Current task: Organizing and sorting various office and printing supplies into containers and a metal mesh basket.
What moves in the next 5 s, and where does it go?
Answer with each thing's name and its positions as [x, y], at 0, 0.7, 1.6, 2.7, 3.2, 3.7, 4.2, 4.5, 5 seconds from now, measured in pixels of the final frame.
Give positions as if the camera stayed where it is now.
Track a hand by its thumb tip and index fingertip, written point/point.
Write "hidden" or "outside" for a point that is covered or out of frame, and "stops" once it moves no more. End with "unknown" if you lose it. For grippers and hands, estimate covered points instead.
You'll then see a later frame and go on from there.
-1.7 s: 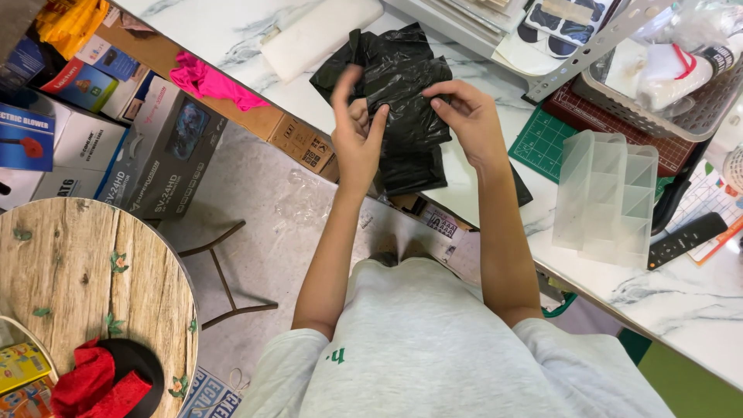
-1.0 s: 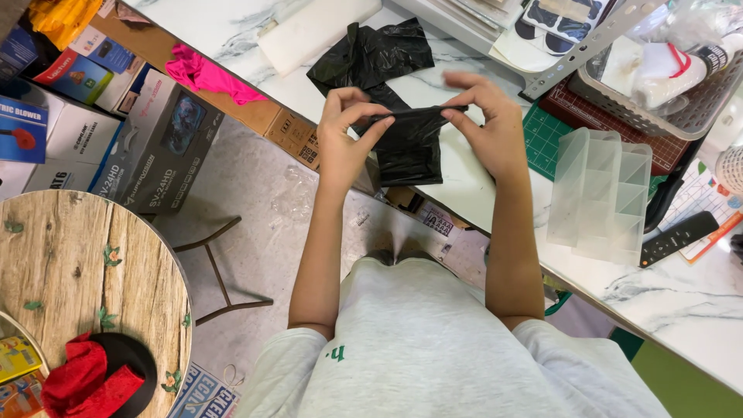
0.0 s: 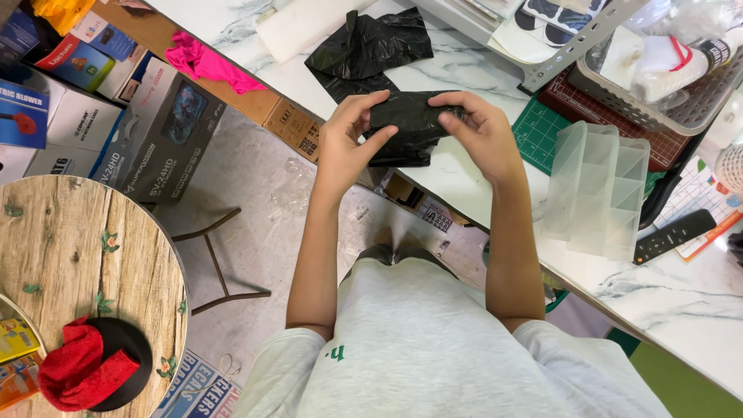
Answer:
left hand: [395, 130]/[387, 95] [385, 122]/[383, 102] [373, 104]/[371, 90] [380, 109]/[374, 84] [391, 125]/[386, 99] [384, 113]/[382, 96] [378, 110]/[385, 103] [384, 127]/[384, 102] [385, 121]/[383, 111]
right hand: [443, 113]/[436, 102] [436, 124]/[438, 95] [444, 111]/[450, 89] [436, 113]/[436, 96] [439, 116]/[431, 101] [428, 121]/[427, 94] [444, 107]/[450, 91] [428, 134]/[431, 102] [445, 119]/[442, 111]

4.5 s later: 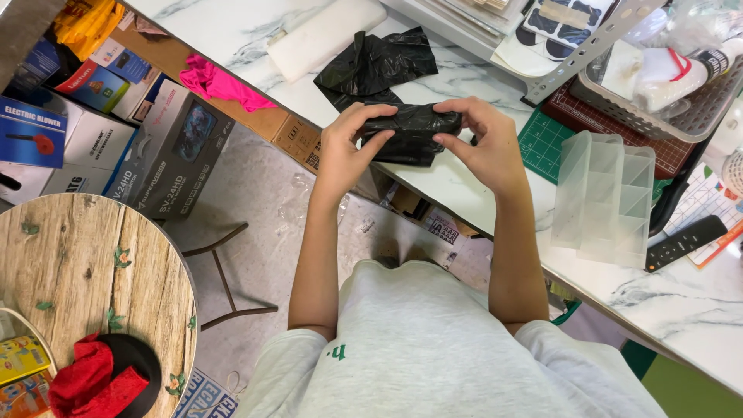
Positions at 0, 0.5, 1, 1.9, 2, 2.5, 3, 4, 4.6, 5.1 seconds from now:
black plastic garbage bag roll: [411, 124] [419, 133] [421, 125] [447, 150] [451, 157] [462, 193] [467, 214] [472, 232] stops
left hand: [391, 134]/[392, 110] [392, 128]/[390, 118] [398, 140]/[400, 117] [429, 166]/[430, 140] [428, 171]/[432, 149] [443, 199]/[436, 187] [447, 233]/[447, 213] [445, 239]/[447, 228] [456, 244]/[452, 231] [454, 240]/[444, 223]
right hand: [434, 141]/[438, 110] [451, 127]/[448, 119] [441, 144]/[445, 113] [468, 169]/[469, 139] [472, 170]/[474, 145] [486, 188]/[484, 176] [489, 224]/[490, 204] [493, 231]/[498, 223] [497, 232]/[502, 222] [498, 244]/[496, 222]

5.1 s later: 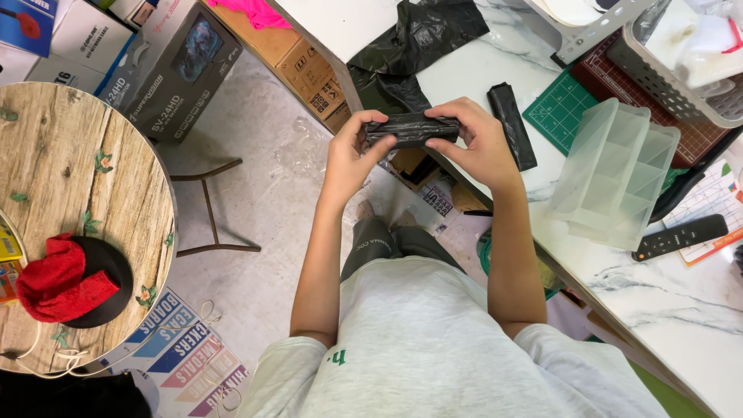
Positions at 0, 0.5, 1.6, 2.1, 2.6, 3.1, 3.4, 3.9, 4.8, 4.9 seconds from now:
black plastic garbage bag roll: [411, 128] [410, 124] [399, 117] [402, 114] [408, 109] [413, 102] [416, 103] [418, 96] [409, 92] [397, 90]
left hand: [393, 141]/[384, 120] [384, 131]/[384, 120] [371, 120]/[374, 110] [380, 126]/[377, 108] [389, 125]/[385, 101] [390, 111]/[388, 92] [385, 100]/[378, 86] [389, 109]/[394, 83] [377, 95]/[376, 75] [366, 86]/[364, 69]
right hand: [429, 141]/[428, 114] [433, 127]/[437, 117] [428, 112]/[423, 103] [424, 120]/[429, 106] [425, 126]/[425, 96] [434, 109]/[440, 90] [448, 99]/[455, 83] [441, 107]/[445, 86] [428, 113]/[430, 83] [421, 104]/[422, 78]

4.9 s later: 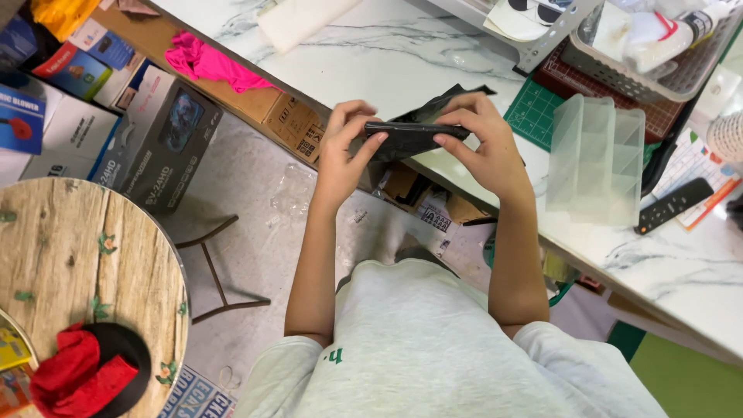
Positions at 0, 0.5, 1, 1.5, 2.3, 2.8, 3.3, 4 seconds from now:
black plastic garbage bag roll: [413, 135] [355, 144] [348, 171] [346, 177] [352, 173] [357, 178] [353, 180] [352, 167]
left hand: [382, 135]/[379, 121] [334, 155]/[332, 129] [327, 165]/[320, 153] [329, 181]/[330, 152] [332, 177]/[335, 143] [336, 161]/[337, 142] [335, 166]/[331, 155] [330, 160]/[331, 150]
right hand: [437, 142]/[436, 120] [378, 156]/[383, 135] [367, 176]/[373, 165] [359, 195]/[365, 170] [362, 191]/[376, 165] [387, 175]/[391, 163] [375, 177]/[381, 170] [372, 181]/[374, 167]

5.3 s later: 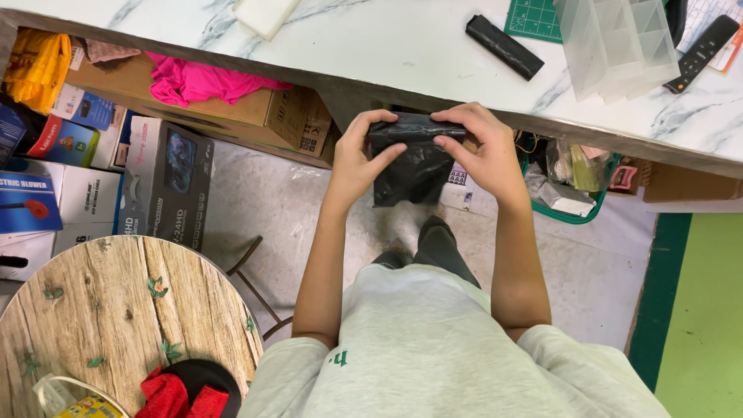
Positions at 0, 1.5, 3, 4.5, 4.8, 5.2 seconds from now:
black plastic garbage bag roll: [414, 137] [410, 128] [380, 119] [447, 66] [473, 35] [477, 36]
left hand: [402, 145]/[392, 119] [374, 128]/[372, 127] [378, 132]/[369, 115] [406, 41]/[425, 48] [450, 25]/[450, 27] [454, 27]/[447, 19]
right hand: [437, 143]/[438, 116] [429, 127]/[430, 127] [393, 134]/[391, 113] [466, 64]/[460, 56] [491, 35]/[482, 28] [499, 32]/[479, 35]

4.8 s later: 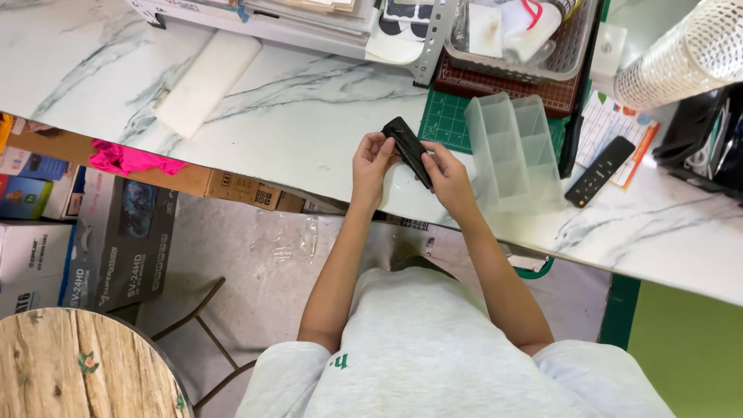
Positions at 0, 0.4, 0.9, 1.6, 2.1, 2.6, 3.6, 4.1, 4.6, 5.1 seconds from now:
black plastic garbage bag roll: [409, 151] [409, 151] [400, 153] [397, 166] [394, 163] [398, 162] [410, 168] [416, 166] [416, 173] [416, 173]
black plastic garbage bag roll: hidden hidden hidden [406, 149] [402, 155] [408, 157] [421, 149] [426, 148] [437, 166] [437, 166]
gray perforated basket of supplies: [517, 29] [517, 29] [517, 29] [517, 29] [517, 29] [517, 29] [517, 29] [517, 29] [517, 29] [540, 23]
left hand: [387, 139]/[389, 138] [392, 139]/[387, 129] [373, 142]/[382, 142] [391, 160]/[384, 145] [397, 178]/[388, 173] [404, 175]/[396, 168] [408, 187]/[403, 152] [411, 176]/[410, 147] [478, 81]/[490, 88] [486, 69]/[493, 71]
right hand: [424, 156]/[417, 146] [431, 153]/[415, 151] [422, 162]/[420, 150] [412, 182]/[414, 163] [412, 183]/[418, 154] [416, 180]/[419, 156] [430, 156]/[429, 143] [432, 159]/[439, 138] [547, 110]/[563, 89] [566, 85]/[572, 82]

